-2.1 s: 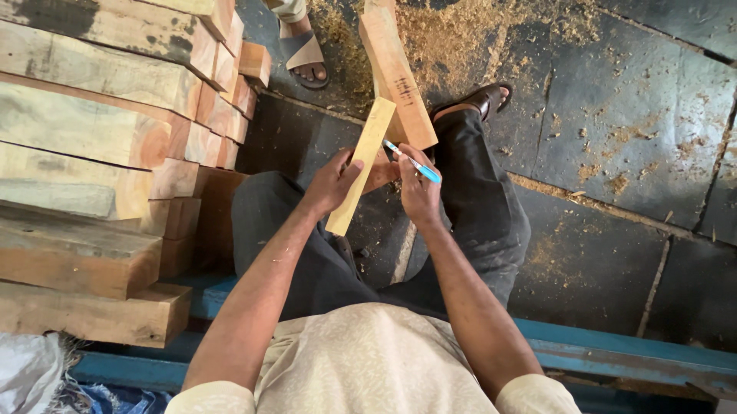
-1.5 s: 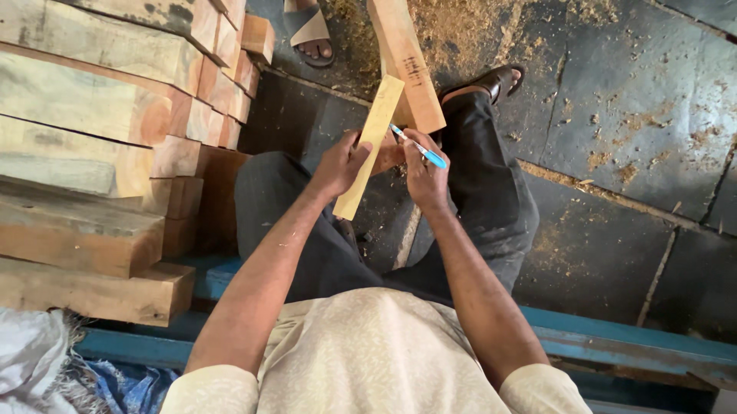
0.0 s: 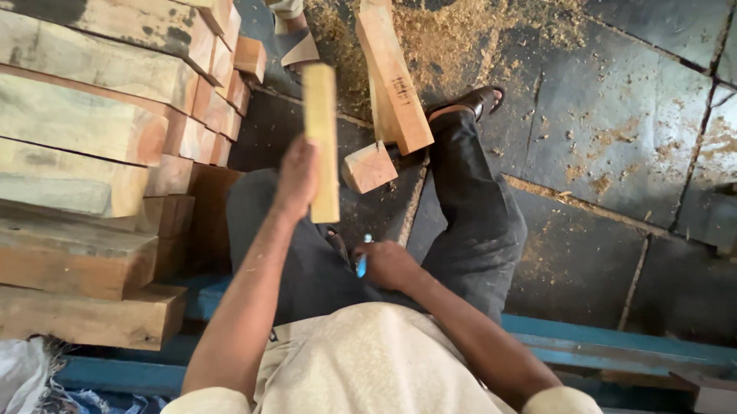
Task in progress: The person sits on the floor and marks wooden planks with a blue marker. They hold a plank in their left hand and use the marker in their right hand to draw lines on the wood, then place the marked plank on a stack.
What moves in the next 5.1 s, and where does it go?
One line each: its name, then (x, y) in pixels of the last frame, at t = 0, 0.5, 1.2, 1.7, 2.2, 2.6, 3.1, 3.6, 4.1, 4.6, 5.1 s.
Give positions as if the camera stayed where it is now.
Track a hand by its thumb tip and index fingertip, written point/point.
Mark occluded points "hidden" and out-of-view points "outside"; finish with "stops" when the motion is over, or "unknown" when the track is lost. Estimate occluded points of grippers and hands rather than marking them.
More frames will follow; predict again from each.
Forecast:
thin yellow wooden strip: (321, 144) (240, 173) (245, 166) (263, 173) (267, 173) (166, 271) (140, 292) (273, 241) (349, 200) (358, 195) (384, 207)
blue and white marker pen: (364, 256) (338, 143) (387, 184) (412, 123) (385, 82) (144, 77) (182, 60) (409, 160) (418, 195) (420, 184) (461, 194)
pinkish wooden block: (370, 168) (387, 165) (364, 163) (391, 132) (389, 69) (433, 102) stops
grey-stained wooden block: (76, 120) (76, 120) (76, 120) (76, 120) (76, 120) (62, 103) (107, 86) (382, 190) (387, 207) (383, 185) (415, 210)
left hand: (312, 140)/(321, 133) (227, 167)/(248, 163) (235, 165)/(250, 158) (254, 173)/(263, 160) (255, 172)/(265, 157) (135, 279)/(168, 247) (104, 303)/(138, 263) (251, 243)/(264, 221) (343, 192)/(351, 189) (358, 199)/(356, 185) (385, 205)/(380, 191)
right hand: (363, 263)/(357, 252) (349, 166)/(345, 148) (353, 203)/(381, 168) (381, 139)/(413, 118) (363, 91)/(377, 82) (153, 174)/(124, 85) (170, 145)/(154, 37) (364, 204)/(398, 152) (384, 214)/(406, 187) (397, 189)/(408, 176) (455, 188)/(443, 181)

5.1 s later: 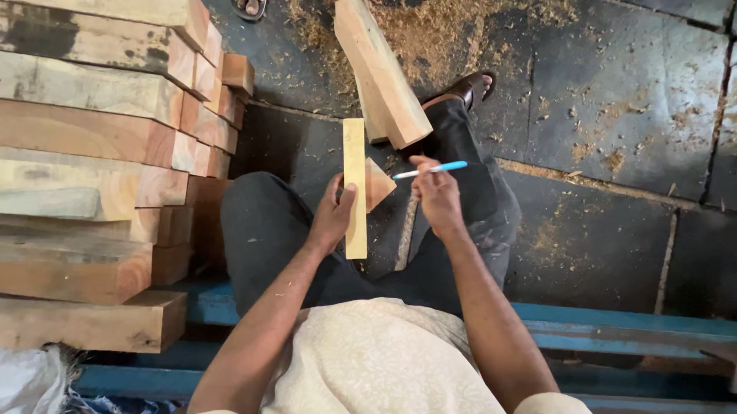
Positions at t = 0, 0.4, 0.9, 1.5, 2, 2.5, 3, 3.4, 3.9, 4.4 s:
thin yellow wooden strip: (355, 189) (360, 188) (361, 187) (361, 187) (360, 188) (359, 190) (290, 181) (322, 178) (350, 182) (353, 181)
blue and white marker pen: (431, 170) (410, 177) (404, 175) (398, 179) (395, 210) (391, 216) (353, 169) (376, 168) (408, 163) (396, 166)
grey-stained wooden block: (375, 184) (375, 184) (375, 184) (375, 184) (375, 184) (375, 184) (353, 190) (357, 179) (371, 181) (371, 181)
left hand: (353, 186)/(352, 175) (358, 185)/(359, 174) (360, 184)/(357, 174) (360, 186)/(356, 175) (358, 187)/(357, 178) (359, 188)/(357, 177) (283, 180)/(294, 170) (317, 176)/(326, 173) (346, 177)/(348, 168) (350, 178)/(351, 168)
right hand: (423, 165)/(414, 160) (402, 171)/(397, 166) (394, 173)/(392, 165) (388, 177)/(387, 168) (383, 213)/(386, 213) (378, 213)/(379, 204) (367, 205)/(344, 167) (343, 193)/(374, 157) (395, 161)/(394, 155) (386, 162)/(383, 158)

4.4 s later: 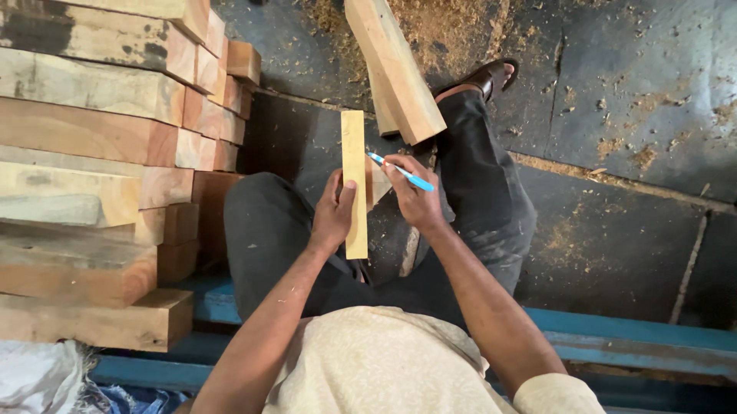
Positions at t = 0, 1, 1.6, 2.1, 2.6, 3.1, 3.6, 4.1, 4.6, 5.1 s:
thin yellow wooden strip: (355, 184) (354, 182) (354, 182) (340, 181) (280, 178) (274, 171) (297, 170) (325, 168) (342, 170) (348, 170)
blue and white marker pen: (401, 171) (394, 171) (407, 222) (398, 109) (379, 138) (366, 158) (393, 146) (397, 162) (416, 149) (400, 160)
grey-stained wooden block: (377, 182) (377, 182) (377, 182) (377, 182) (383, 194) (367, 201) (360, 159) (365, 172) stops
left hand: (351, 182)/(353, 170) (352, 182)/(348, 169) (351, 180)/(348, 168) (332, 176)/(339, 169) (269, 172)/(285, 166) (263, 167)/(280, 166) (290, 167)/(302, 160) (321, 167)/(327, 157) (337, 168)/(336, 157) (345, 166)/(345, 156)
right hand: (389, 167)/(387, 162) (380, 167)/(379, 160) (390, 224)/(389, 222) (383, 108)/(380, 112) (351, 172)/(362, 185) (352, 170)/(355, 174) (347, 186)/(369, 157) (349, 197)/(371, 167) (409, 149)/(405, 142) (390, 155)/(385, 147)

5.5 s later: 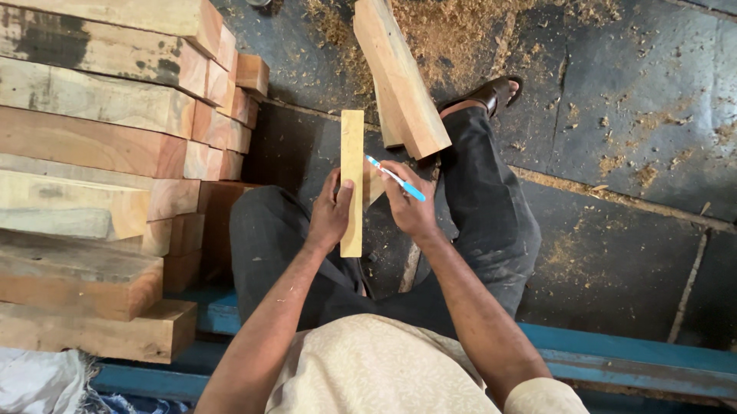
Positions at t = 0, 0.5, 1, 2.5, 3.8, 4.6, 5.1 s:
thin yellow wooden strip: (351, 183) (352, 181) (352, 180) (308, 186) (345, 181) stops
blue and white marker pen: (395, 178) (392, 177) (390, 177) (381, 173) (390, 179) (388, 177) (379, 239)
grey-stained wooden block: (373, 184) (373, 184) (373, 184) (351, 176) (367, 182) stops
left hand: (349, 180)/(347, 168) (349, 181)/(347, 168) (351, 181)/(345, 167) (300, 184)/(311, 177) (343, 179)/(341, 166) stops
right hand: (385, 174)/(383, 165) (381, 173)/(380, 163) (378, 173)/(378, 164) (337, 197)/(373, 165) (378, 175)/(377, 165) (377, 174)/(375, 165) (365, 241)/(364, 235)

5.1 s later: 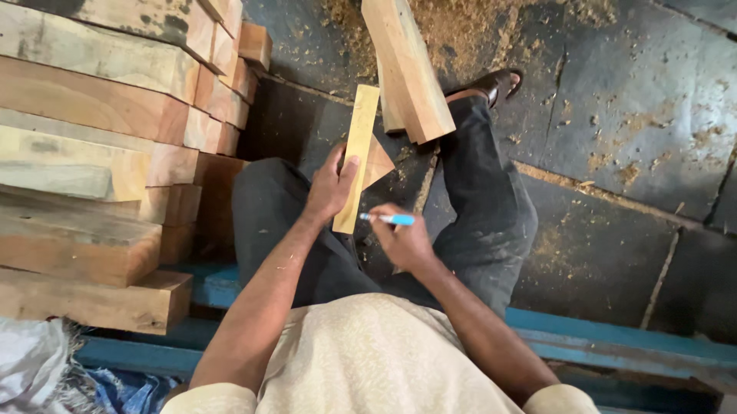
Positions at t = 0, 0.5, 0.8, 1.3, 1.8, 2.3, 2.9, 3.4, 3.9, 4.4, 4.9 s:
thin yellow wooden strip: (356, 159) (338, 155) (294, 150) (291, 147) (294, 152) (297, 165) (289, 167) (306, 153) (320, 181) (265, 158) (310, 165)
blue and white marker pen: (387, 219) (417, 114) (409, 126) (398, 144) (389, 159) (384, 167) (375, 61) (94, 155) outside (390, 74) (391, 156)
grey-stained wooden block: (377, 163) (377, 163) (375, 171) (378, 204) (366, 153) (361, 153) (358, 102) (349, 73) stops
pale wooden block with grey bevelled edge: (69, 166) (69, 166) (69, 166) (69, 166) (69, 166) (69, 166) (69, 166) outside (90, 64) (354, 123) (360, 183)
left hand: (356, 158)/(348, 143) (331, 151)/(334, 139) (285, 149)/(294, 140) (281, 143)/(292, 136) (287, 152)/(298, 144) (288, 161)/(298, 152) (280, 161)/(290, 153) (300, 163)/(306, 158) (310, 175)/(320, 174) (250, 153)/(267, 150) (305, 161)/(314, 158)
right hand: (374, 219)/(372, 214) (398, 110)/(395, 110) (371, 135)/(371, 153) (363, 176)/(361, 181) (349, 186)/(386, 152) (346, 185)/(380, 151) (341, 80)/(369, 58) (88, 226)/(75, 136) (53, 57)/outside (353, 125)/(380, 64) (359, 176)/(384, 148)

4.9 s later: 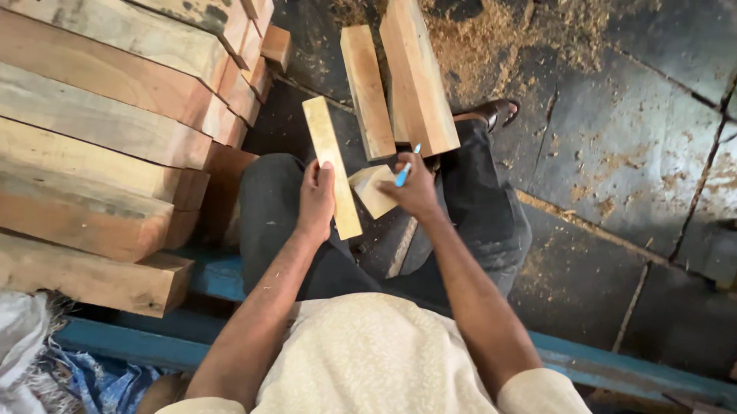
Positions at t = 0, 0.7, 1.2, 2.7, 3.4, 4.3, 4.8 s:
thin yellow wooden strip: (332, 168) (370, 176) (373, 176) (376, 174) (376, 174) (306, 151) (344, 163)
blue and white marker pen: (408, 166) (417, 185) (449, 171) (423, 177) (414, 197) (361, 145) (429, 158)
pale wooden block with grey bevelled edge: (375, 190) (388, 179) (398, 181) (398, 181) (398, 181) (368, 183) (379, 166)
left hand: (328, 164)/(335, 161) (369, 173)/(366, 163) (372, 176)/(367, 164) (375, 174)/(372, 162) (376, 174)/(372, 160) (300, 149)/(312, 147) (341, 160)/(343, 153)
right hand: (377, 183)/(401, 158) (395, 187)/(404, 173) (436, 165)/(434, 155) (413, 174)/(412, 166) (402, 194)/(403, 185) (379, 201)/(362, 160) (389, 174)/(428, 139)

